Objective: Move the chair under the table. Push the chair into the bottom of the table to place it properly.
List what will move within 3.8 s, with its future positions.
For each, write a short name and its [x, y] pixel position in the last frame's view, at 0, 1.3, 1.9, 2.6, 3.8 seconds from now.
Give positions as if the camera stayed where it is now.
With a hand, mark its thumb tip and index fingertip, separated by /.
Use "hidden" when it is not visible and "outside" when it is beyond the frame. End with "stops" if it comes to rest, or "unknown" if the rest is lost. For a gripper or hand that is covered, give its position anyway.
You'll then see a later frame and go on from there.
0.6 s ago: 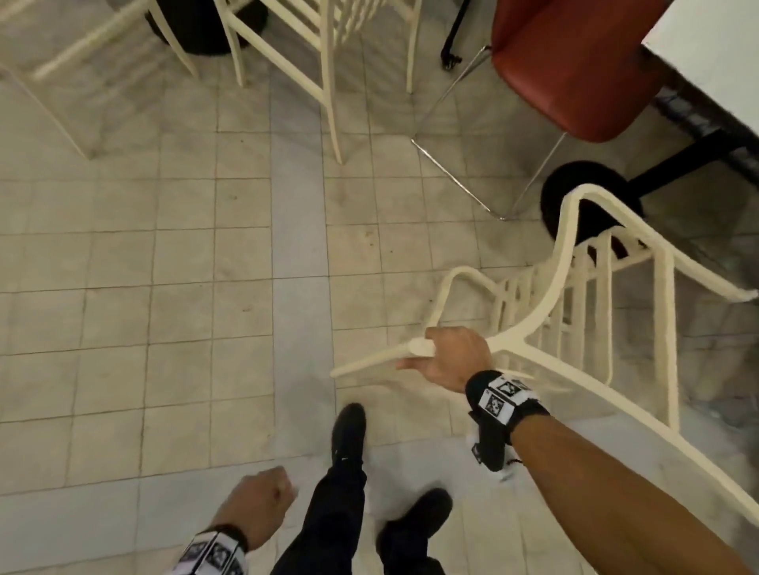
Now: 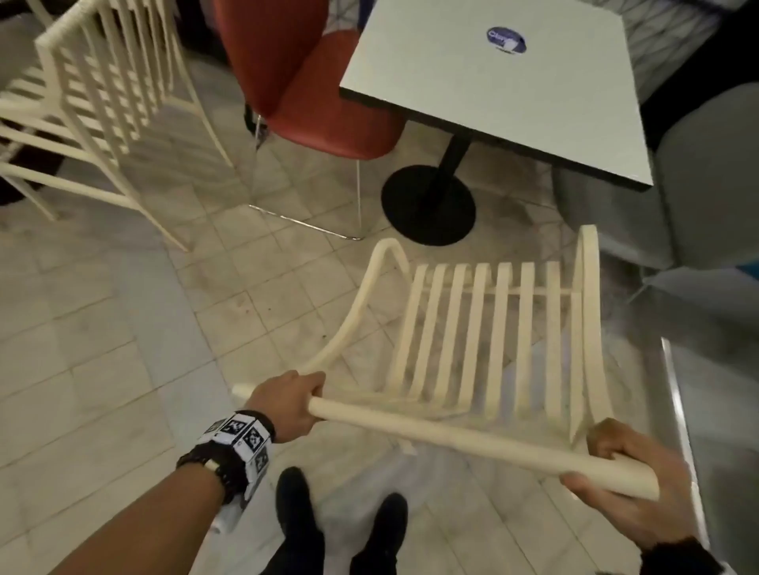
white slatted armchair: [480, 362] [530, 370] [527, 323] [497, 203] [494, 201]
left hand: [322, 415]/[314, 402] [400, 397]/[382, 373] [392, 341]/[393, 344] [408, 213]/[408, 214] [434, 235]/[425, 225]
right hand: [567, 477]/[606, 474] [596, 459]/[600, 458] [609, 415]/[610, 407] [582, 267]/[594, 263] [555, 271]/[552, 258]

